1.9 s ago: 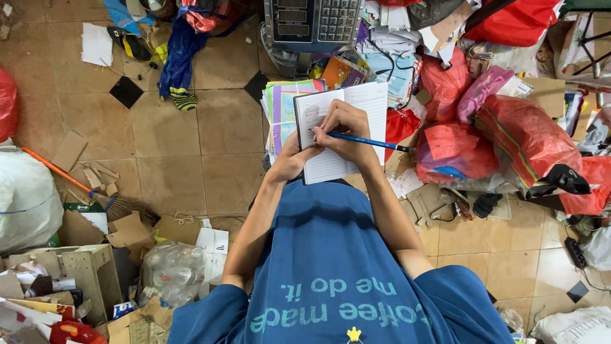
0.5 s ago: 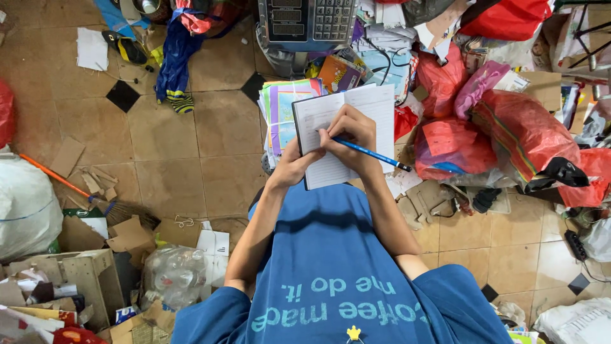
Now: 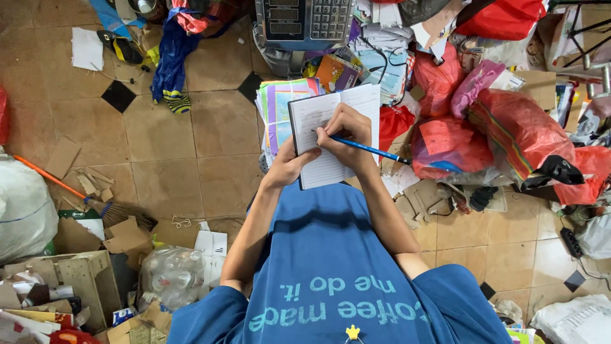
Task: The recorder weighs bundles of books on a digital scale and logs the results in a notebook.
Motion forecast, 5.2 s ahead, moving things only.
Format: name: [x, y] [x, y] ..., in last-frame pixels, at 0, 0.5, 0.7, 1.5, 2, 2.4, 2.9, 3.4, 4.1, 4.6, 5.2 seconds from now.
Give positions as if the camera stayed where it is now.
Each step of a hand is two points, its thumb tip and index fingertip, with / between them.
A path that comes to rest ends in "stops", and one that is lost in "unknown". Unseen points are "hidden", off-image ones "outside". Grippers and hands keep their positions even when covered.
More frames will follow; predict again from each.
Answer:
blue pencil: [364, 147] [368, 145] [368, 145] [367, 150] [370, 145] [378, 149] [374, 149] [371, 149] [370, 145] stops
right hand: [317, 130]/[331, 135] [320, 130]/[334, 136] [321, 130]/[333, 135] [322, 130]/[337, 136] [325, 129]/[338, 136] [332, 129]/[346, 137] [326, 132]/[340, 138] [325, 130]/[339, 136] [323, 130]/[336, 134] [325, 124]/[339, 132] [325, 124]/[341, 132]

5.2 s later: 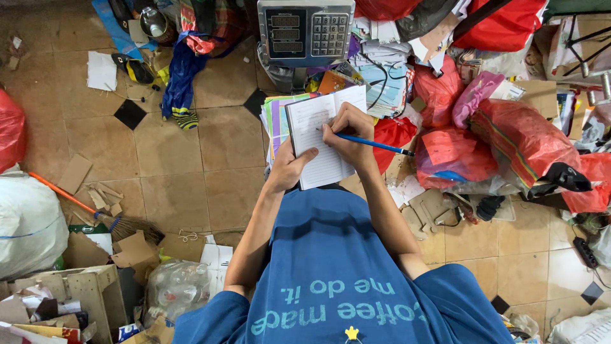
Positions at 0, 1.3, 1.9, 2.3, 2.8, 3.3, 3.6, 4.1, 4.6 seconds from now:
blue pencil: [368, 142] [375, 148] [376, 146] [380, 143] [377, 145] [377, 138] [378, 147] [376, 126] [372, 133]
left hand: [317, 150]/[317, 131] [319, 155]/[320, 136] [317, 155]/[319, 135] [318, 155]/[319, 136] [316, 156]/[317, 138] [313, 151]/[313, 130] [328, 147]/[318, 127] [311, 142]/[306, 118] [314, 138]/[308, 120]
right hand: [324, 127]/[339, 134] [332, 130]/[346, 139] [332, 128]/[347, 138] [335, 129]/[349, 138] [333, 128]/[348, 138] [333, 124]/[345, 132] [356, 120]/[349, 125] [332, 113]/[370, 93] [366, 99]/[380, 87]

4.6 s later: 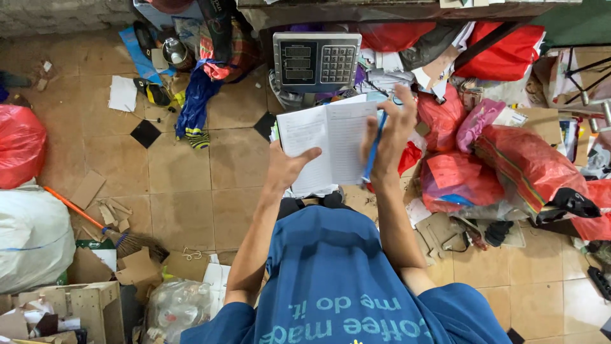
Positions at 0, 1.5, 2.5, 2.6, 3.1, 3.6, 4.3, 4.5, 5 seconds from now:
blue pencil: [374, 145] [375, 148] [377, 146] [379, 146] [381, 139] [382, 139] [383, 140] [383, 140] [396, 133]
right hand: [369, 114]/[381, 103] [330, 131]/[345, 139] [331, 131]/[346, 139] [333, 131]/[349, 138] [336, 125]/[353, 135] [335, 126]/[352, 135] [338, 126]/[356, 137] [337, 126]/[355, 135] [358, 117]/[366, 126]

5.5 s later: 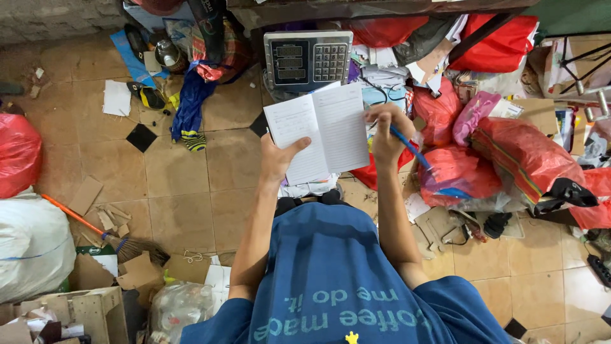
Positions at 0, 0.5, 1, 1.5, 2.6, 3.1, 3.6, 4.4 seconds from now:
black-covered lined notebook: [318, 133] [320, 140] [413, 160] [559, 192] [595, 148] [584, 110] [604, 70] [546, 16]
blue pencil: [404, 141] [345, 151] [398, 175] [498, 203] [504, 167] [534, 123] hidden hidden
left hand: [310, 140]/[305, 128] [306, 150]/[307, 132] [358, 159]/[361, 149] [447, 170]/[452, 169] [466, 139]/[468, 153] [461, 110]/[472, 120] [504, 86]/[498, 92] [460, 80]/[450, 74]
right hand: [384, 115]/[373, 115] [346, 128]/[337, 107] [408, 157]/[406, 131] [510, 186]/[522, 162] [494, 173]/[574, 184] [517, 133]/[610, 125] [537, 101]/[547, 95] [497, 46]/[497, 45]

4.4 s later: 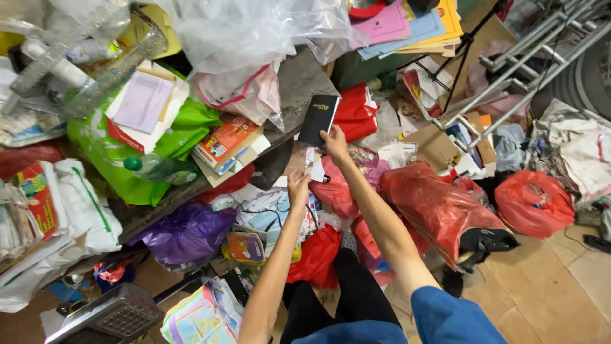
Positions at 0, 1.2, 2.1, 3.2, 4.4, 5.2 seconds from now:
black-covered lined notebook: [318, 120] [291, 101] stops
string-tied bundle of books with colorful map cover: [203, 318] [203, 318] [203, 318] [203, 318] [207, 291] [211, 286]
left hand: [308, 173]/[300, 168] [267, 236]/[251, 228] [239, 300]/[219, 294] outside [210, 341]/[202, 326] outside/[199, 341]
right hand: [320, 131]/[323, 126] [272, 228]/[272, 211] [266, 286]/[258, 271] outside/[192, 339] [216, 307]/[210, 292] [216, 296]/[218, 291]

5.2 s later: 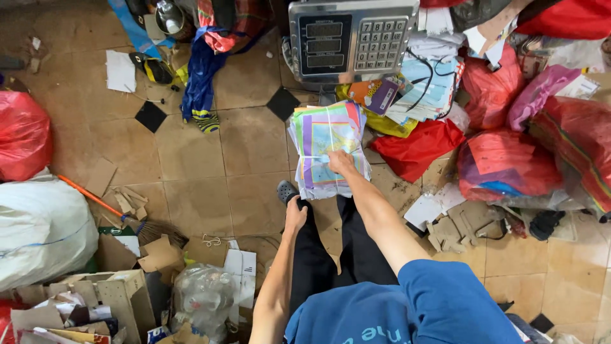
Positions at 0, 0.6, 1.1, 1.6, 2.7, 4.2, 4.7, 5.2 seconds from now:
string-tied bundle of books with colorful map cover: [327, 149] [358, 210] [360, 247] [352, 212] outside outside hidden hidden
left hand: [305, 206]/[297, 193] [296, 208]/[298, 207] [284, 244]/[306, 220] [258, 238]/[278, 202] outside outside [346, 180]/[334, 148] [373, 212]/[367, 186]
right hand: [330, 161]/[330, 157] [356, 216]/[358, 216] [375, 264]/[386, 282] [383, 300]/[411, 331] outside [376, 49]/[388, 36] [404, 205]/[418, 203] [410, 227]/[428, 221]

